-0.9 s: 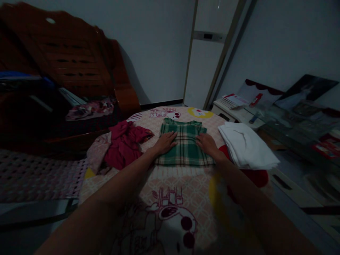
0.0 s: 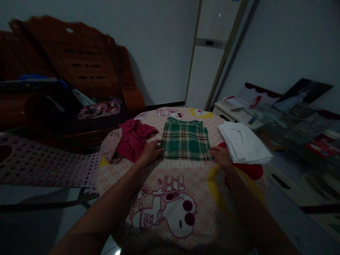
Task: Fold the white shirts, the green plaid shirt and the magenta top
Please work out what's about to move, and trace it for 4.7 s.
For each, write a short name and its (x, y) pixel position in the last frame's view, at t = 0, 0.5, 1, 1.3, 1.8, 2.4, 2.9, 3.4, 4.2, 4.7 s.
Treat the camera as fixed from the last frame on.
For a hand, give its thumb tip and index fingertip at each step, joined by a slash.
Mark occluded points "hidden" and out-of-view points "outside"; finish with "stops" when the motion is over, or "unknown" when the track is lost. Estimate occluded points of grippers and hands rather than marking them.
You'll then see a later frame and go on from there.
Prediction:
green plaid shirt: (186, 140) (186, 140) (186, 139) (186, 140) (185, 140) (185, 140) (186, 141) (187, 156) stops
left hand: (163, 149)/(163, 142) (164, 146)/(164, 141) (164, 148)/(165, 142) (163, 149)/(166, 142) (160, 150)/(164, 146) (165, 156)/(172, 153) (159, 157)/(171, 155) (170, 156)/(173, 156) (173, 139)/(173, 133) (172, 138)/(172, 133)
right hand: (209, 151)/(209, 150) (209, 152)/(208, 150) (210, 152)/(209, 150) (211, 153)/(209, 151) (211, 156)/(209, 155) (205, 161)/(200, 160) (209, 163)/(203, 163) (207, 166)/(205, 168) (199, 140)/(199, 137) (200, 139)/(198, 139)

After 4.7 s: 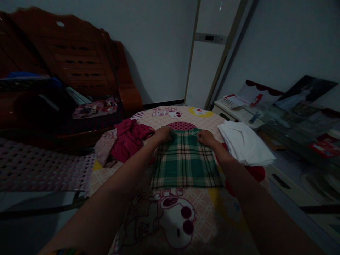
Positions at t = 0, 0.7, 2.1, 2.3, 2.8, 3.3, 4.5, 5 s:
green plaid shirt: (185, 159) (186, 158) (184, 157) (184, 157) (185, 154) (186, 164) (186, 168) (188, 167)
left hand: (170, 139)/(171, 133) (172, 138)/(173, 137) (166, 132)/(164, 127) (166, 133)/(164, 131) (168, 131)/(166, 130) (165, 164)/(168, 161) (186, 167)/(192, 161) (185, 168)/(192, 162)
right hand: (199, 139)/(198, 139) (195, 139)/(193, 138) (199, 135)/(199, 129) (199, 135)/(199, 132) (203, 132)/(202, 130) (210, 160)/(206, 154) (196, 164)/(194, 164) (205, 153)/(205, 153)

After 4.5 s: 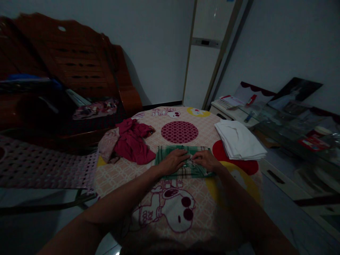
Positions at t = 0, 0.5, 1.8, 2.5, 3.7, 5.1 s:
left hand: (185, 162)/(190, 156) (184, 163)/(191, 158) (163, 146)/(164, 146) (163, 143)/(163, 142) (177, 150)/(178, 139) (164, 148)/(165, 147)
right hand: (194, 159)/(192, 160) (203, 150)/(203, 149) (180, 162)/(177, 152) (180, 162)/(176, 152) (180, 162)/(177, 152) (206, 149)/(204, 147)

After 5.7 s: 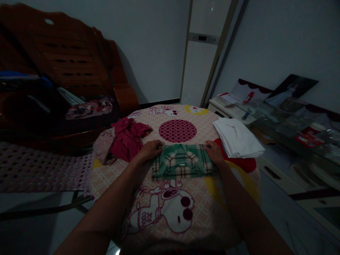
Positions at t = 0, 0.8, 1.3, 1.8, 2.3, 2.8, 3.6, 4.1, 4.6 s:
green plaid shirt: (184, 161) (184, 159) (220, 130) (241, 131) (238, 136) stops
magenta top: (128, 138) (128, 138) (128, 138) (128, 138) (128, 138) (128, 140) (141, 140) (156, 137) (159, 137)
left hand: (161, 151)/(162, 147) (162, 144)/(156, 145) (198, 103)/(199, 101) (237, 114)/(240, 100) (193, 137)/(196, 135) (147, 134)/(148, 131) (185, 140)/(185, 141) (164, 138)/(166, 137) (158, 134)/(160, 129)
right hand: (205, 148)/(204, 146) (207, 147)/(207, 147) (242, 135)/(243, 135) (262, 140)/(264, 141) (225, 137)/(221, 134) (186, 143)/(185, 143) (182, 145)/(181, 140) (196, 135)/(197, 137) (196, 134)/(198, 139)

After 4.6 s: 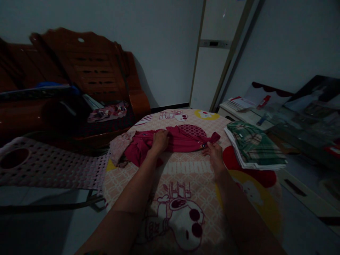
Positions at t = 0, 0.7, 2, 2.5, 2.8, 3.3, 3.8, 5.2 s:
magenta top: (169, 142) (169, 143) (172, 145) (176, 144) (182, 145) (185, 144) (192, 146) (193, 138)
left hand: (168, 138)/(170, 134) (159, 138)/(158, 134) (152, 138)/(151, 134) (154, 136)/(154, 134) (154, 139)/(157, 134) (157, 141)/(161, 136) (163, 138)/(163, 140) (171, 138)/(169, 128)
right hand: (207, 140)/(209, 145) (211, 144)/(209, 145) (202, 142)/(202, 147) (203, 143)/(201, 143) (215, 144)/(212, 143) (185, 159)/(183, 161) (221, 132)/(220, 125) (216, 136)/(218, 132)

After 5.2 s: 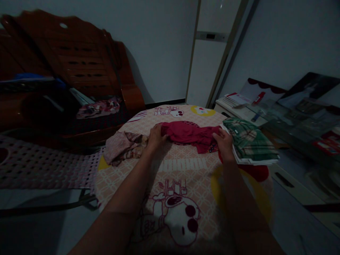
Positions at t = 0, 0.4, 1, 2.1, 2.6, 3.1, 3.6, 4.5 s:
magenta top: (189, 135) (189, 134) (188, 134) (189, 139) (188, 140) (188, 139) (187, 138) (185, 124)
left hand: (166, 135)/(164, 125) (163, 135)/(163, 131) (163, 133)/(159, 131) (160, 140)/(159, 140) (159, 139)/(156, 138) (162, 135)/(159, 132) (157, 129)/(156, 130) (160, 120)/(155, 113)
right hand: (212, 133)/(213, 128) (207, 141)/(206, 139) (209, 139)/(212, 137) (214, 140)/(213, 139) (215, 141)/(214, 139) (214, 141)/(213, 141) (214, 141)/(213, 140) (208, 131)/(206, 125)

